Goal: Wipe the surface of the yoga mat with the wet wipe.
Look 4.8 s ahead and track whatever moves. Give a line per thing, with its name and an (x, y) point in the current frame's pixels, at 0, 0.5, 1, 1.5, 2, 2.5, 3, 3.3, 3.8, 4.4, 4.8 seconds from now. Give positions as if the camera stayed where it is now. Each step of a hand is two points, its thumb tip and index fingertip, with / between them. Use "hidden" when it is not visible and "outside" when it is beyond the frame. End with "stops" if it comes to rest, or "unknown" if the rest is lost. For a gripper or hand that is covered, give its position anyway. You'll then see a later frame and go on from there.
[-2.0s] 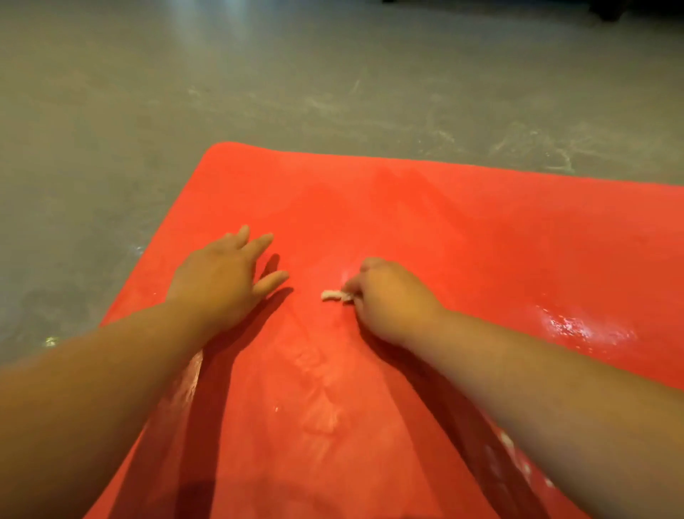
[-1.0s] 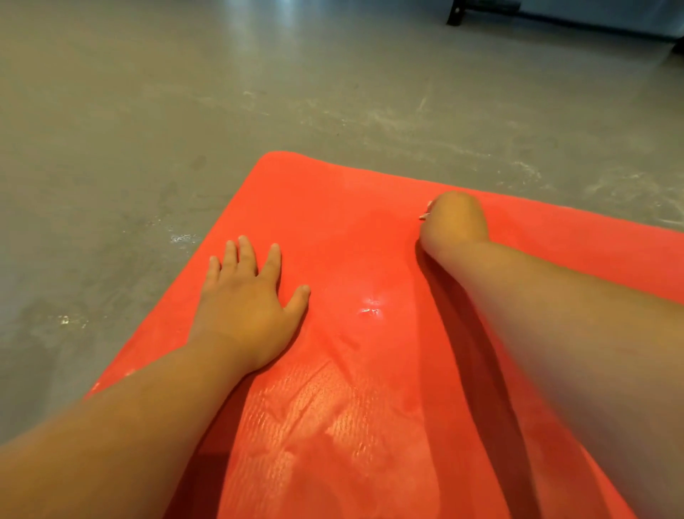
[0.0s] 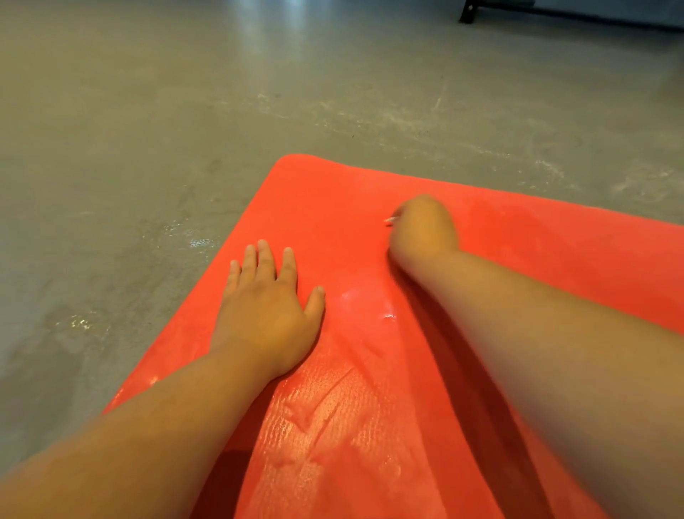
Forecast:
crumpled white wet wipe: (391, 220) (357, 327) (569, 398) (637, 372) (481, 215) (399, 217) (346, 197) (382, 190) (438, 180) (458, 186) (523, 204)
left hand: (319, 286)/(286, 240) (346, 296)/(351, 293) (554, 413)/(562, 449) (634, 360)/(648, 365) (443, 255)/(495, 210) (345, 252)/(340, 225) (341, 248)/(338, 218) (338, 249)/(335, 215) (337, 249)/(335, 213) (338, 250)/(330, 229) (441, 266)/(427, 238)
right hand: (403, 220)/(399, 220) (360, 316)/(359, 311) (597, 338)/(644, 361) outside (478, 224)/(497, 214) (398, 213)/(398, 206) (349, 193)/(346, 192) (458, 185)/(461, 186) (452, 182)/(456, 185) (478, 194)/(475, 193) (542, 209)/(538, 208)

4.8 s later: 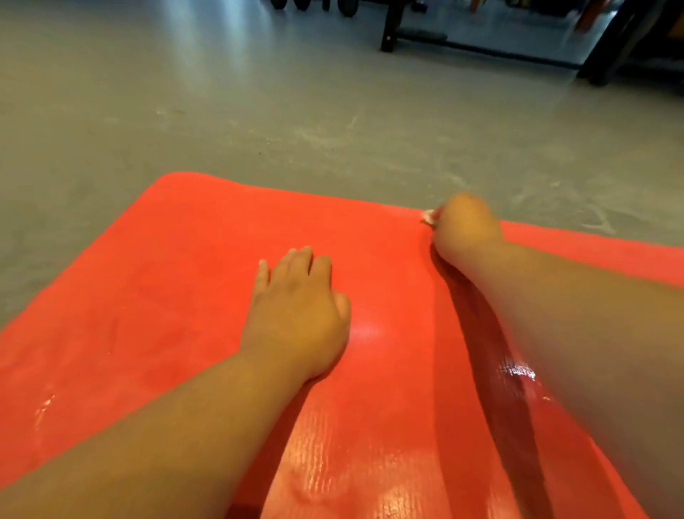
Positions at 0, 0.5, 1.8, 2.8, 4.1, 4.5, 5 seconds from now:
crumpled white wet wipe: (430, 217) (401, 208) (385, 271) (404, 312) (304, 250) (422, 356) (432, 426)
left hand: (336, 291)/(327, 259) (338, 291)/(327, 259) (332, 290)/(324, 263) (402, 307)/(400, 307) (295, 245)/(293, 249) (431, 364)/(404, 364) (440, 423)/(421, 425)
right hand: (446, 221)/(444, 221) (420, 209)/(419, 207) (398, 277)/(373, 263) (482, 316)/(499, 274) (488, 335)/(492, 272) (491, 334)/(491, 275) (499, 344)/(489, 291)

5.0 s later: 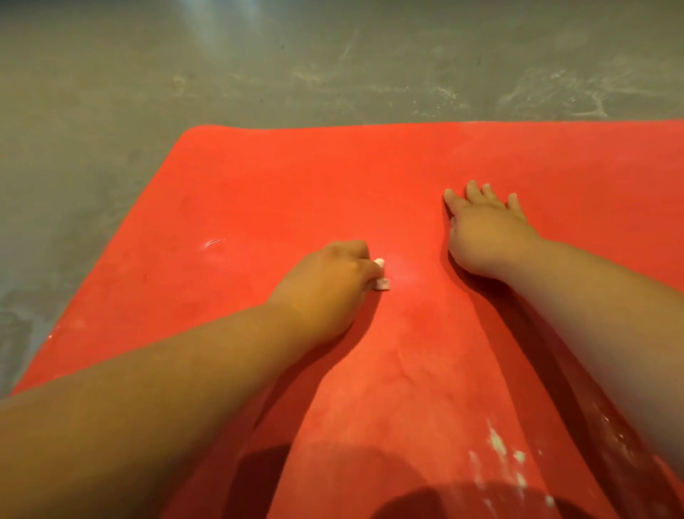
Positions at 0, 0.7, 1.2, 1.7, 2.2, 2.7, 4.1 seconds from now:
crumpled white wet wipe: (381, 275) (335, 308) (394, 290) (353, 302) (339, 315) (342, 378) (361, 363)
left hand: (381, 269)/(377, 279) (297, 348)/(296, 276) (264, 358)/(245, 300) (263, 357)/(246, 300) (263, 359)/(245, 301) (255, 514)/(248, 365) (123, 509)/(157, 396)
right hand: (454, 225)/(450, 185) (326, 316)/(332, 304) (395, 290)/(391, 282) (351, 298)/(359, 300) (342, 311)/(344, 309) (341, 382)/(344, 375) (355, 369)/(358, 361)

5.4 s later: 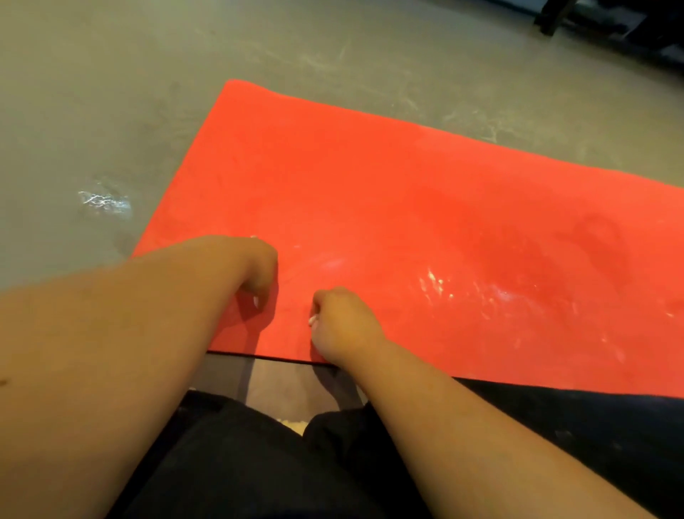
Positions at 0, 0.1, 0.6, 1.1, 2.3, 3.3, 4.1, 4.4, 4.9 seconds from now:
crumpled white wet wipe: (313, 320) (339, 320) (319, 337) (315, 346) hidden (490, 349) (444, 348) (422, 324) (420, 311)
left hand: (265, 303)/(263, 278) (267, 309)/(267, 283) (274, 337)/(285, 297) (264, 337)/(294, 280) (369, 361)/(369, 290) (489, 346)/(499, 310) (447, 339)/(437, 335) (417, 317)/(409, 317) (421, 304)/(410, 301)
right hand: (323, 315)/(321, 314) (346, 314)/(346, 316) (325, 332)/(322, 331) (325, 343)/(325, 345) (429, 349)/(424, 349) (565, 368)/(550, 351) (510, 358)/(534, 369) (504, 360)/(514, 368) (502, 331)/(508, 335)

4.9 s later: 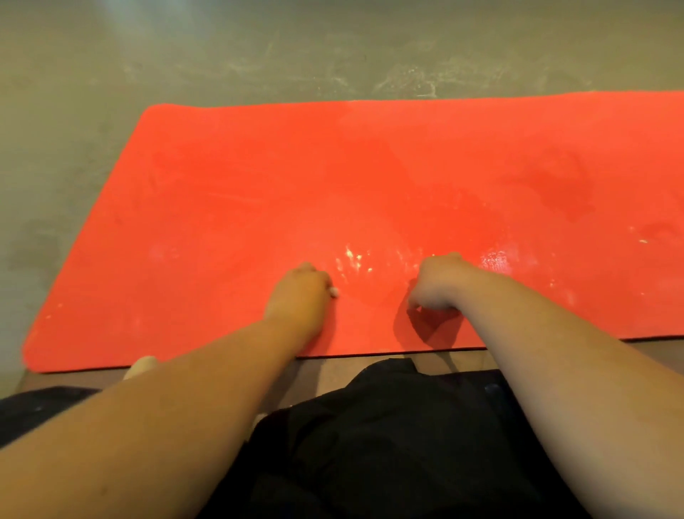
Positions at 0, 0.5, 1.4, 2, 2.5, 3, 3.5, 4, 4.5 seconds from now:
crumpled white wet wipe: (333, 291) (348, 288) (354, 287) (339, 292) (348, 244) (380, 229) (354, 287) (360, 297) (353, 285)
left hand: (332, 284)/(327, 283) (342, 280)/(344, 281) (347, 278)/(357, 281) (336, 290)/(342, 281) (347, 247)/(347, 233) (315, 263)/(320, 243) (313, 320)/(310, 264) stops
right hand: (415, 296)/(427, 298) (406, 321)/(427, 286) (396, 319)/(428, 246) (396, 321)/(426, 262) (351, 232)/(349, 225) (378, 231)/(374, 224) (357, 282)/(360, 285) (362, 294)/(362, 297) (355, 277)/(354, 279)

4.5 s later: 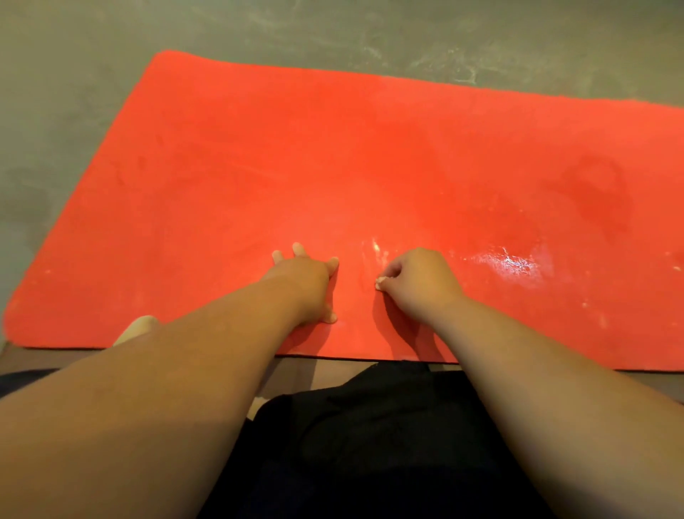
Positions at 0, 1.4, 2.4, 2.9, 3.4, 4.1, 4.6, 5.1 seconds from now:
crumpled white wet wipe: (379, 284) (380, 266) (375, 244) (393, 259) (390, 282) (386, 237) (384, 241) (386, 255)
left hand: (334, 317)/(335, 253) (335, 316)/(337, 249) (337, 315)/(339, 248) (396, 257)/(389, 247) (393, 280)/(388, 277) (377, 230)/(370, 228) (371, 236)/(372, 237) (374, 248)/(377, 249)
right hand: (382, 275)/(380, 276) (383, 265)/(383, 269) (372, 246)/(373, 247) (403, 303)/(409, 237) (403, 296)/(404, 228) (401, 291)/(401, 228) stops

